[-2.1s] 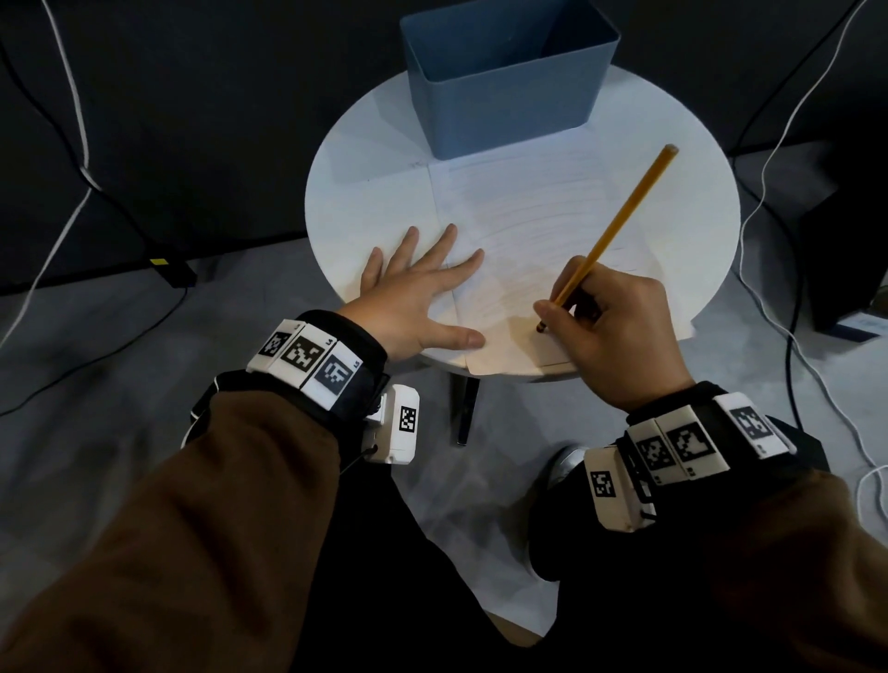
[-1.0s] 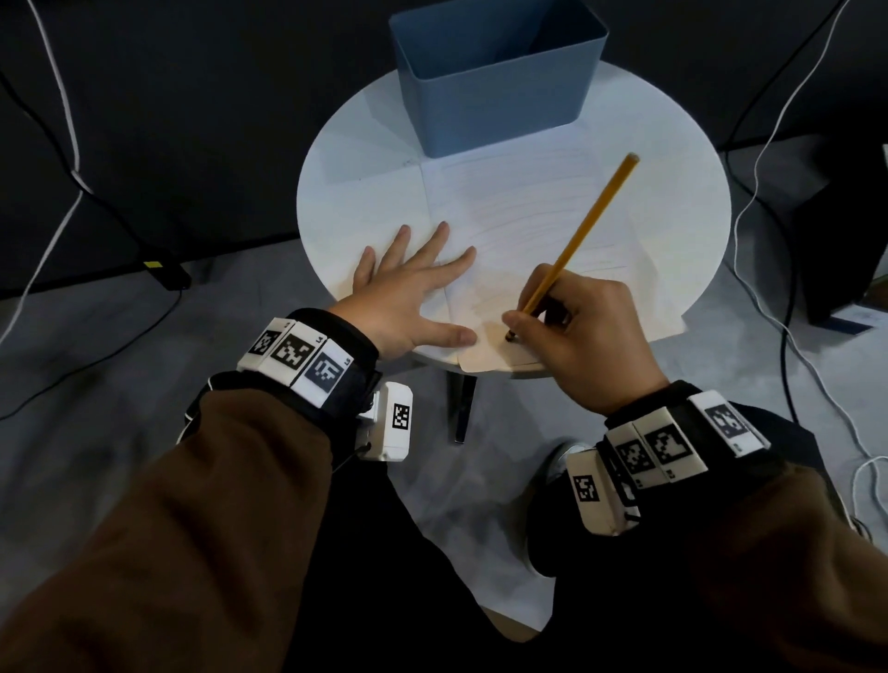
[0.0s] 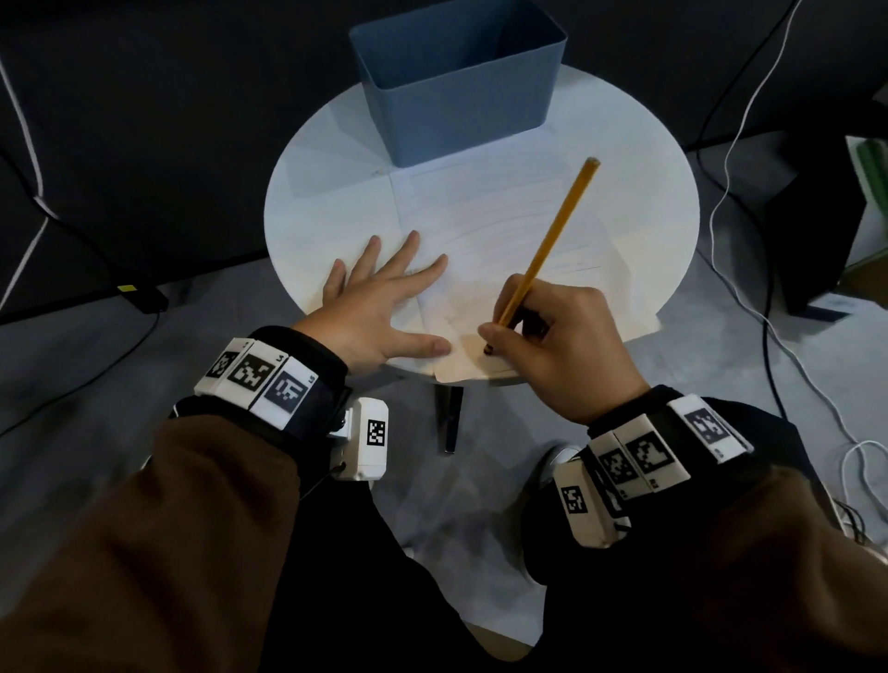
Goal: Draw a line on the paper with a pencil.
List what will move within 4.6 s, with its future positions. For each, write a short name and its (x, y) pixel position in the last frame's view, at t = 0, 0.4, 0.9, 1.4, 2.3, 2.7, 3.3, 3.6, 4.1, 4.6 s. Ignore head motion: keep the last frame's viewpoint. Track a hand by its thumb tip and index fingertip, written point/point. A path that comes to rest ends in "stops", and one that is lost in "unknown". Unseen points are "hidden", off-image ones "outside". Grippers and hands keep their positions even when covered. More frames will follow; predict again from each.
yellow pencil: (541, 255) (548, 250) (595, 230) (560, 249) (583, 235) (607, 227) (656, 216) (652, 216) (611, 223) (617, 217)
left hand: (450, 344)/(445, 254) (451, 343)/(446, 252) (451, 344)/(446, 252) (449, 344)/(446, 253) (449, 344)/(446, 254) (448, 344)/(447, 255) (446, 304)/(445, 247) (495, 325)/(472, 249) (495, 344)/(468, 251) (494, 344)/(470, 250)
right hand: (484, 323)/(502, 332) (485, 317)/(503, 328) (516, 299)/(532, 309) (497, 316)/(516, 325) (515, 300)/(531, 311) (537, 295)/(554, 306) (579, 281)/(593, 289) (577, 280)/(589, 289) (536, 293)/(555, 303) (540, 288)/(556, 297)

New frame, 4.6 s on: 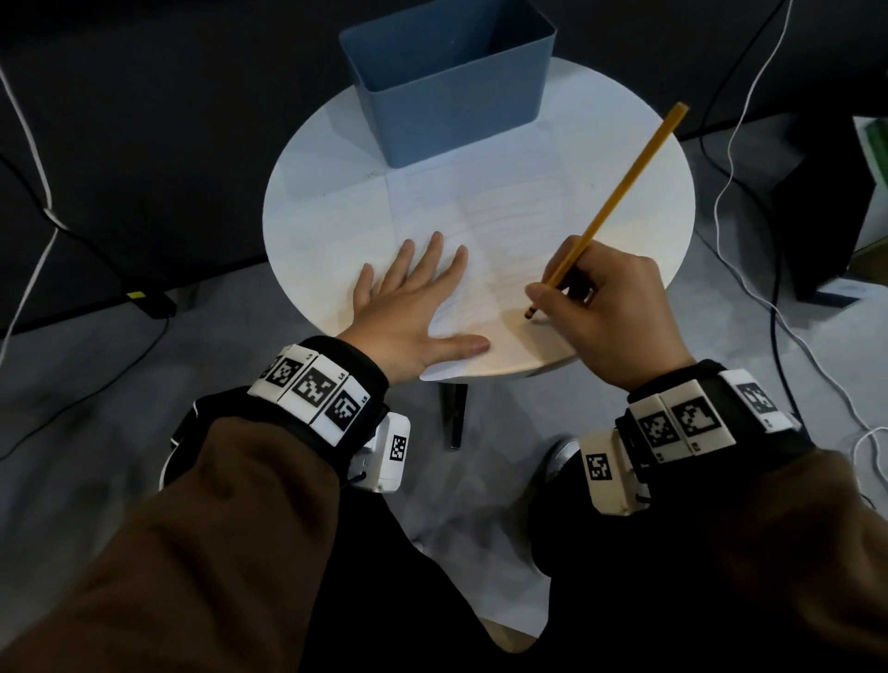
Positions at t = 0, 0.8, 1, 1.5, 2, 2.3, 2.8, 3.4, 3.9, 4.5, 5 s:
yellow pencil: (606, 211) (611, 206) (563, 226) (591, 215) (577, 228) (576, 233) (686, 190) (604, 216) (613, 208) stops
right hand: (532, 284)/(548, 293) (542, 280)/(560, 287) (507, 296)/(526, 301) (531, 289)/(545, 294) (527, 303)/(542, 306) (520, 308)/(537, 311) (594, 264)/(610, 271) (543, 284)/(556, 295) stops

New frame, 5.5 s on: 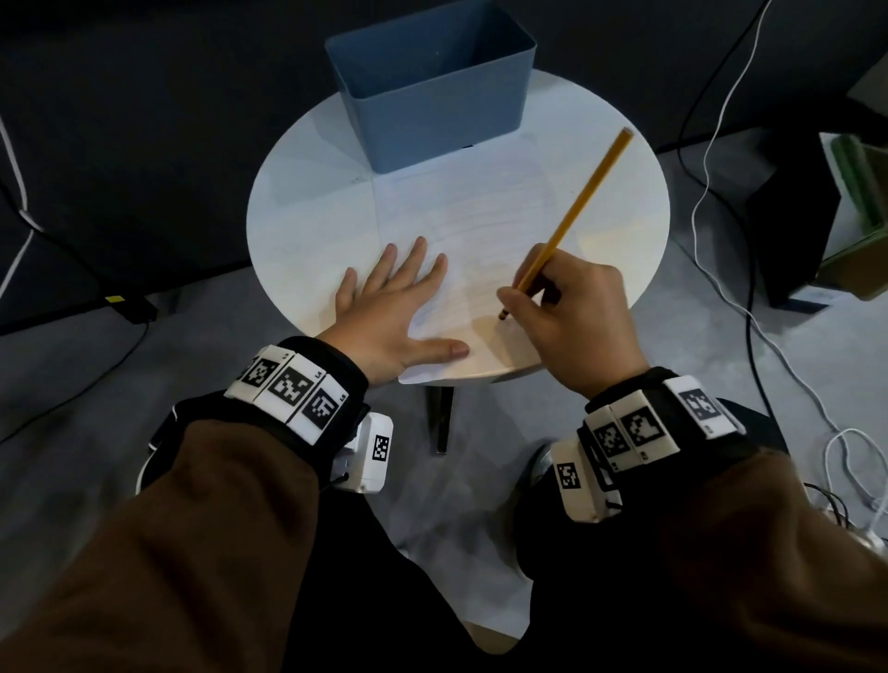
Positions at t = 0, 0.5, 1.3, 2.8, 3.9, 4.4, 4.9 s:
yellow pencil: (566, 223) (561, 222) (638, 206) (622, 214) (552, 228) (543, 231) (527, 232)
right hand: (503, 287)/(518, 297) (505, 285)/(519, 293) (568, 268)/(581, 279) (554, 279)/(567, 291) (494, 290)/(511, 301) (492, 295)/(509, 305) (484, 297)/(499, 304)

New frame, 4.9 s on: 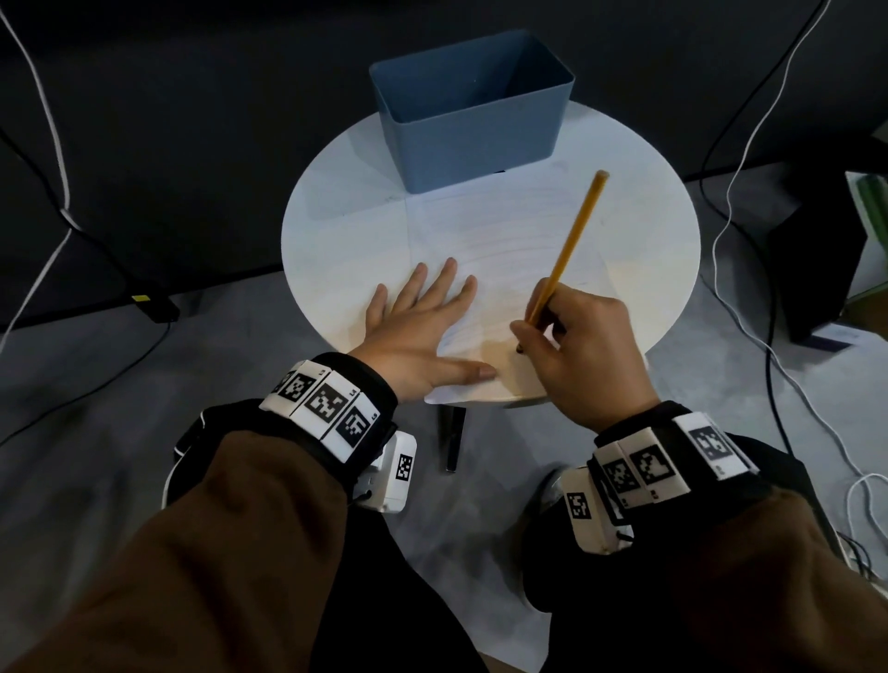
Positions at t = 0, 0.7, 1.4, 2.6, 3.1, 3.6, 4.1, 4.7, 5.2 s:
yellow pencil: (562, 261) (544, 263) (567, 254) (539, 256) (527, 254) (522, 251) (554, 247) (576, 250) (608, 243)
right hand: (515, 321)/(529, 330) (496, 324)/(511, 332) (516, 316)/(531, 326) (490, 318)/(504, 325) (478, 315)/(492, 322) (471, 313)/(485, 323) (500, 311)/(515, 320) (518, 312)/(535, 321) (540, 304)/(555, 313)

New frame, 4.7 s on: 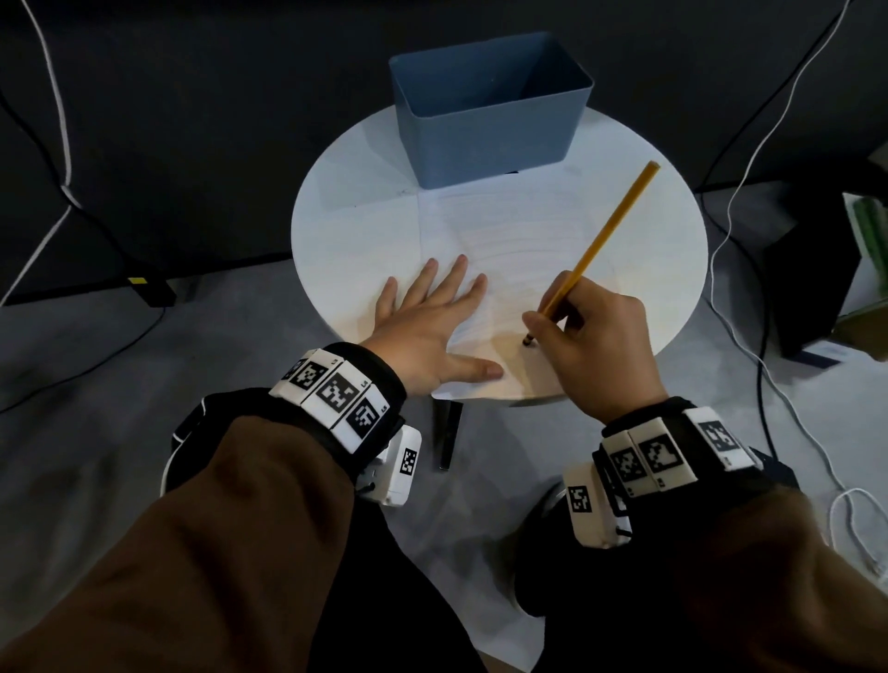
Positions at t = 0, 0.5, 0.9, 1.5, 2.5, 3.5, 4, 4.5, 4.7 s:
yellow pencil: (591, 253) (623, 247) (655, 250) (662, 247) (671, 257) (583, 249) (535, 262) (551, 262) (562, 262)
left hand: (502, 367)/(485, 272) (503, 367)/(485, 273) (502, 366)/(486, 273) (503, 366)/(485, 272) (501, 367)/(484, 273) (447, 301)/(436, 236) (457, 342)/(444, 269) stops
right hand: (529, 311)/(546, 321) (551, 304)/(566, 315) (584, 304)/(598, 315) (589, 302)/(600, 314) (601, 313)/(614, 322) (509, 309)/(522, 319) (479, 327)/(491, 332) (488, 327)/(502, 336) (504, 325)/(519, 333)

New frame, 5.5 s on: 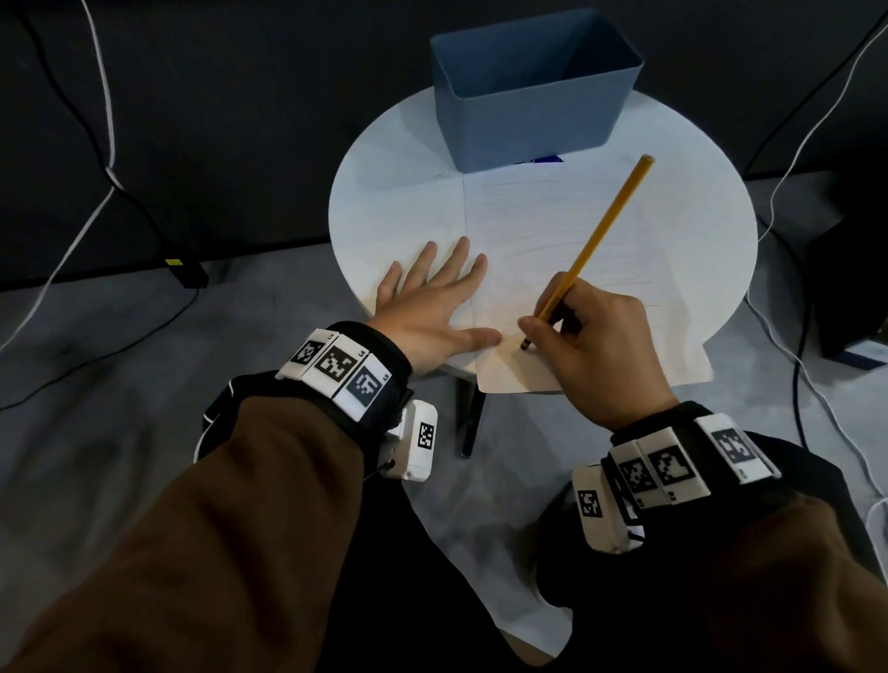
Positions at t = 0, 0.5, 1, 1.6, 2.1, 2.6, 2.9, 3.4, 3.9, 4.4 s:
yellow pencil: (587, 253) (565, 259) (592, 247) (568, 258) (574, 252) (550, 265) (555, 258) (564, 257) (603, 242) (618, 241)
right hand: (524, 315)/(539, 323) (509, 322)/(523, 329) (529, 312)/(547, 319) (510, 321)/(527, 331) (515, 313)/(532, 322) (492, 328)/(509, 336) (499, 323)/(513, 331) (502, 319)/(518, 329) (535, 301)/(551, 313) (547, 300)/(565, 310)

